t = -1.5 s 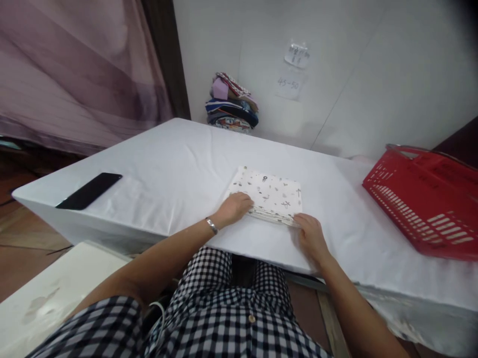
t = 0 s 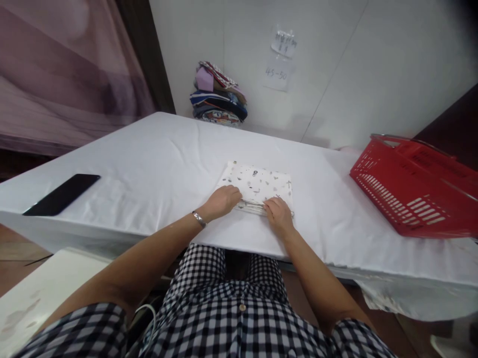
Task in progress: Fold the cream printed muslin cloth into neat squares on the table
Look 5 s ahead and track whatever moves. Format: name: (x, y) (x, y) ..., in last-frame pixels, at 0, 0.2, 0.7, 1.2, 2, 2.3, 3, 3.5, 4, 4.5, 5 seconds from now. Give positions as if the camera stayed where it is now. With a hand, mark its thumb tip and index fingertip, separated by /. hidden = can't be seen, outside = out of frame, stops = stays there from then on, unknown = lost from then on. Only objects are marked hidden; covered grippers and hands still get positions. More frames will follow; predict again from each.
left hand: (240, 198)/(239, 202) (239, 202)/(238, 205) (232, 202)/(232, 202) (224, 200)/(226, 198) (216, 201)/(216, 199) (217, 201)/(216, 199) (217, 197)/(220, 200) (221, 202)/(222, 199) (225, 202)/(227, 202) (238, 201)/(239, 200) (238, 202)/(239, 203)
right hand: (265, 205)/(262, 204) (262, 209)/(260, 206) (263, 209)/(260, 207) (241, 206)/(241, 204) (235, 203)/(237, 204) (233, 201)/(232, 204) (232, 202)/(230, 205) (233, 205)/(229, 205) (273, 212)/(267, 209) (287, 209)/(282, 209) (287, 206)/(283, 210)

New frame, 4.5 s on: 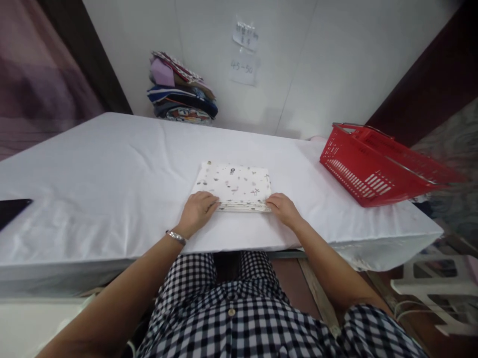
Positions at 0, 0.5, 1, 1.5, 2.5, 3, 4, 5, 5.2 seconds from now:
left hand: (218, 203)/(220, 202) (218, 204)/(220, 205) (217, 203)/(219, 205) (221, 207)/(220, 206) (222, 211)/(225, 212) (226, 210)/(225, 212) (225, 209)/(225, 210) (246, 217)/(250, 205) unknown
right hand: (268, 202)/(264, 203) (268, 200)/(265, 204) (268, 210)/(266, 210) (271, 208)/(267, 205) (218, 208)/(220, 194) (275, 203)/(270, 198) (278, 200)/(272, 200) (240, 190)/(238, 180) (240, 192)/(241, 183)

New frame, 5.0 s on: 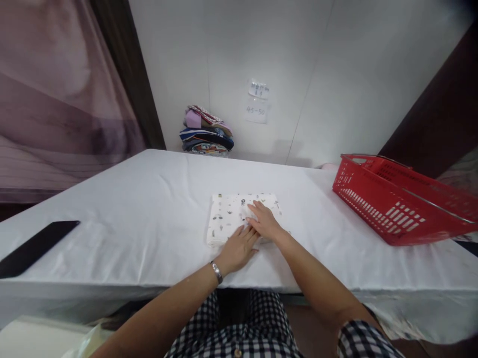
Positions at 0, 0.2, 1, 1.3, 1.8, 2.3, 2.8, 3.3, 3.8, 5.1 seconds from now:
right hand: (251, 219)/(249, 209) (251, 221)/(253, 211) (258, 205)/(262, 196) (265, 208)/(269, 198) (279, 227)/(278, 217) (278, 223)/(275, 215) (250, 225)/(246, 225) (249, 226)/(246, 229) (247, 233)/(244, 230) (246, 234)/(242, 232)

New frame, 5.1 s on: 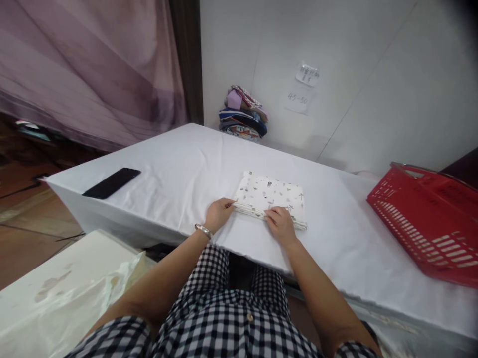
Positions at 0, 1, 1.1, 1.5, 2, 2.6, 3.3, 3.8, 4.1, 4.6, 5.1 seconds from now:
left hand: (232, 207)/(235, 204) (237, 208)/(240, 204) (240, 208)/(244, 200) (242, 207)/(244, 207) (245, 209)/(247, 205) (251, 211)/(253, 205) (254, 211)/(256, 210) stops
right hand: (267, 216)/(264, 213) (267, 216)/(263, 212) (267, 216)/(263, 213) (267, 216)/(263, 212) (267, 216)/(263, 212) (267, 215)/(265, 214) (314, 228)/(310, 226) (307, 224)/(300, 218) (304, 224)/(298, 218) (308, 221)/(301, 219) (309, 224)/(301, 222)

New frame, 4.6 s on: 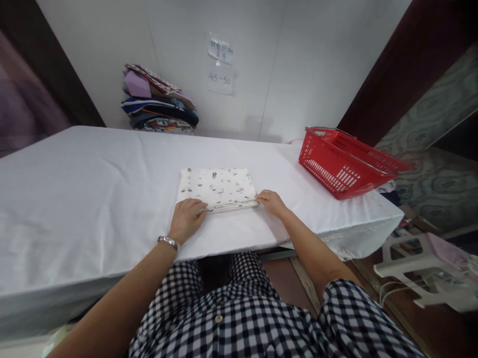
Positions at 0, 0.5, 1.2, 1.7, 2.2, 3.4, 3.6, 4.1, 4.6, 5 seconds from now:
right hand: (259, 198)/(253, 199) (261, 200)/(255, 201) (260, 197)/(255, 198) (258, 198)/(252, 200) (257, 197)/(253, 199) (257, 204)/(254, 202) (258, 203)/(254, 202) (258, 204)/(255, 202) (258, 200)/(257, 200) (257, 209)/(256, 204)

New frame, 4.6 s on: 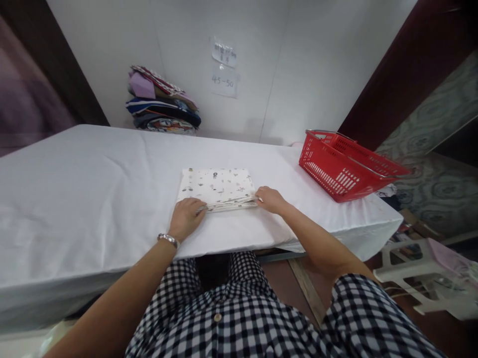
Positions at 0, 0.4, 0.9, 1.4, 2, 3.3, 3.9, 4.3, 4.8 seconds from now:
left hand: (204, 209)/(207, 207) (205, 209)/(207, 207) (205, 209)/(207, 207) (205, 209)/(206, 207) (207, 210)/(208, 206) (197, 202)/(193, 215) (208, 194)/(204, 185) (209, 194)/(204, 186) (203, 179)/(197, 174)
right hand: (257, 201)/(256, 201) (256, 209)/(255, 204) (256, 207)/(255, 203) (258, 198)/(257, 197) (257, 204)/(256, 202) (230, 201)/(233, 193) (220, 186)/(224, 176) (229, 183)/(234, 176) unknown

